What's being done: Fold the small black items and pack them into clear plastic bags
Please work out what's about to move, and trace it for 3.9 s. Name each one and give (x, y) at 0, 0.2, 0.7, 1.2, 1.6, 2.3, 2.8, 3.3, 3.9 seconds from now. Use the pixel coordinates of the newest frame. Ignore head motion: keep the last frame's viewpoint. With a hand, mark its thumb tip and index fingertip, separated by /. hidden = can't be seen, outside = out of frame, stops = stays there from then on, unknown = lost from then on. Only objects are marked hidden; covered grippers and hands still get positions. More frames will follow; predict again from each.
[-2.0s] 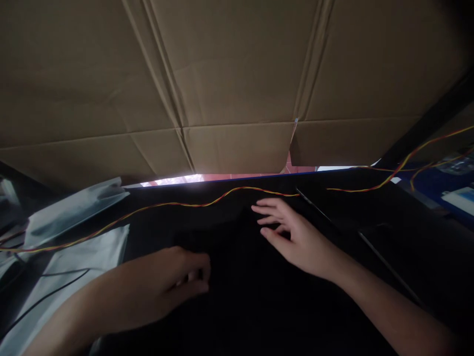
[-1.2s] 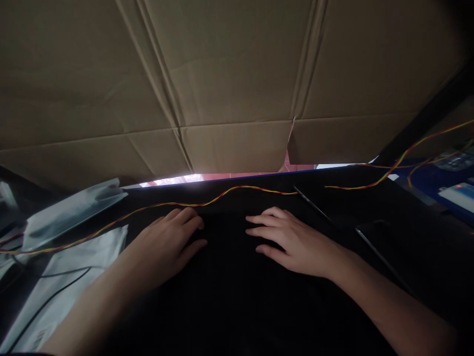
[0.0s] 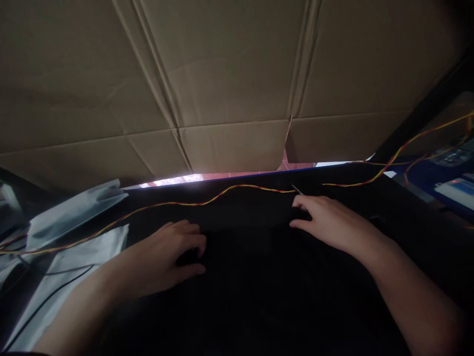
small black cloth garment: (237, 277) (234, 271) (237, 276) (225, 243) (232, 240) (245, 246) (234, 251) (233, 259) (231, 261)
left hand: (199, 266)/(195, 266) (196, 252)/(188, 254) unknown
right hand: (292, 221)/(294, 216) (297, 228)/(287, 225) (300, 301)/(289, 271) (285, 238)/(288, 243) (278, 220)/(288, 220) (292, 238)/(308, 233) (258, 230)/(244, 231) (246, 291)/(233, 265) (253, 233)/(274, 246)

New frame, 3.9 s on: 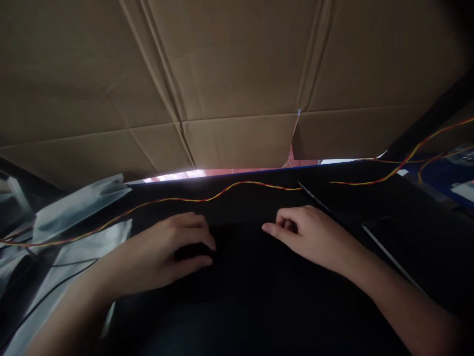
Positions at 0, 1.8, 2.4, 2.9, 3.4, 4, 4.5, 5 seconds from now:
small black cloth garment: (237, 259) (233, 264) (232, 268) (237, 270) (255, 280) (254, 279) (253, 283) (249, 279)
frosted zip bag with barcode label: (74, 280) (74, 280) (121, 282) (152, 283) (208, 290) (201, 288) (208, 283) (187, 286)
left hand: (207, 259)/(213, 260) (218, 238)/(209, 247) unknown
right hand: (260, 232)/(282, 245) (237, 321)/(227, 299) (247, 278)/(243, 283) (244, 282)/(232, 268) (243, 266)/(239, 279) (243, 277)/(243, 286) (244, 268)/(243, 277) (252, 265)/(243, 265)

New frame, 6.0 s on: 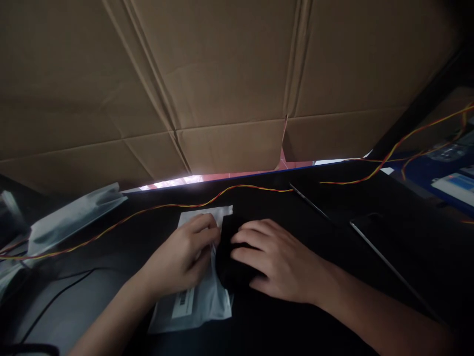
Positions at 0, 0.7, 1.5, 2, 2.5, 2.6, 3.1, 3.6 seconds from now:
small black cloth garment: (236, 257) (223, 269) (218, 284) (227, 298) (229, 293) (218, 285) (215, 281) (219, 293)
frosted zip bag with barcode label: (194, 272) (195, 274) (209, 284) (224, 293) (233, 292) (221, 285) (215, 279) (220, 293)
left hand: (206, 247)/(216, 254) (211, 299)/(228, 220) (216, 346)/(244, 230) outside/(261, 237) (257, 342)/(265, 234) (245, 311)/(251, 225) (245, 319)/(251, 227) (231, 239)/(237, 221)
right hand: (244, 271)/(233, 258) (234, 308)/(224, 270) (232, 341)/(228, 310) (218, 351)/(205, 294) (228, 338)/(204, 287) (237, 321)/(218, 286) (233, 289)/(229, 279) (247, 232)/(244, 236)

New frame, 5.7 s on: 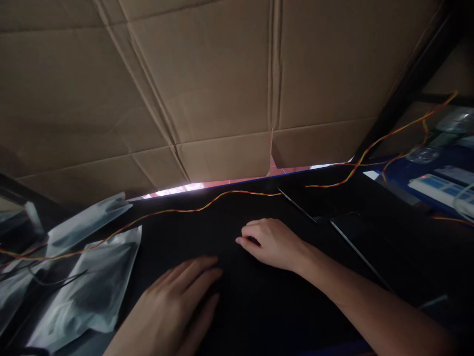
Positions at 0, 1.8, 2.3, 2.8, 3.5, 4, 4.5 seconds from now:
small black cloth garment: (95, 287) hidden hidden (208, 254) (215, 236) (212, 255) (226, 254)
frosted zip bag with barcode label: (90, 289) hidden hidden (202, 258) (212, 245) (211, 267) (228, 270)
right hand: (240, 238)/(254, 250) (232, 254)/(234, 216) (234, 257)/(235, 217) (232, 268)/(217, 250) (225, 253)/(225, 254) (235, 232)/(238, 240) (254, 214)/(248, 212)

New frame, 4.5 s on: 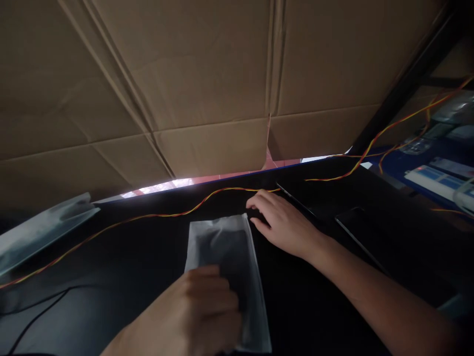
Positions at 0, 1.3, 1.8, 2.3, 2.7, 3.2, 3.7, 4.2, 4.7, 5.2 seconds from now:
small black cloth garment: (224, 277) (262, 219) (259, 219) (221, 240) (220, 267) (217, 238) (205, 248) (221, 259) (221, 272) (223, 272)
frosted zip bag with barcode label: (224, 282) (203, 278) (148, 292) (87, 295) stops
left hand: (247, 349)/outside (214, 272)/(208, 219) (188, 261)/(157, 280) (188, 247)/(173, 262) (209, 271)/(193, 273) (183, 271)/(171, 271) (152, 246)/(164, 244) (187, 296)/(193, 283) (200, 293)/(190, 280) (208, 349)/(229, 257)
right hand: (254, 217)/(247, 215) (261, 209)/(257, 205) (256, 221)/(261, 213) (259, 223)/(253, 208) (249, 251)/(242, 240) (260, 210)/(246, 210) (250, 224)/(251, 229) (249, 266)/(244, 259) (279, 355)/(252, 353) (247, 238)/(234, 231)

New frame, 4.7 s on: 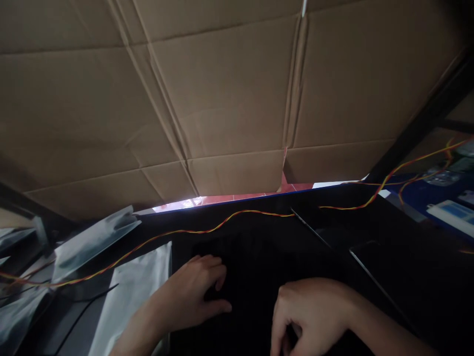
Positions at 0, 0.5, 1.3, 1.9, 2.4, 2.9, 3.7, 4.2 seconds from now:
small black cloth garment: (244, 292) (246, 291) (238, 293) (247, 311) (252, 300) (255, 284) (258, 281) (270, 275)
left hand: (226, 308)/(219, 295) outside/(251, 278) (212, 247)/(220, 229) (231, 301)/(215, 312) (194, 345)/(213, 342) (226, 287)/(233, 277) (224, 287)/(210, 293) (242, 292)/(259, 273)
right hand: outside (267, 262)/(255, 255) (266, 248)/(251, 235) (265, 284)/(282, 283) (309, 325)/(290, 332) (294, 283)/(291, 271) (318, 286)/(313, 277) (310, 257)/(301, 248)

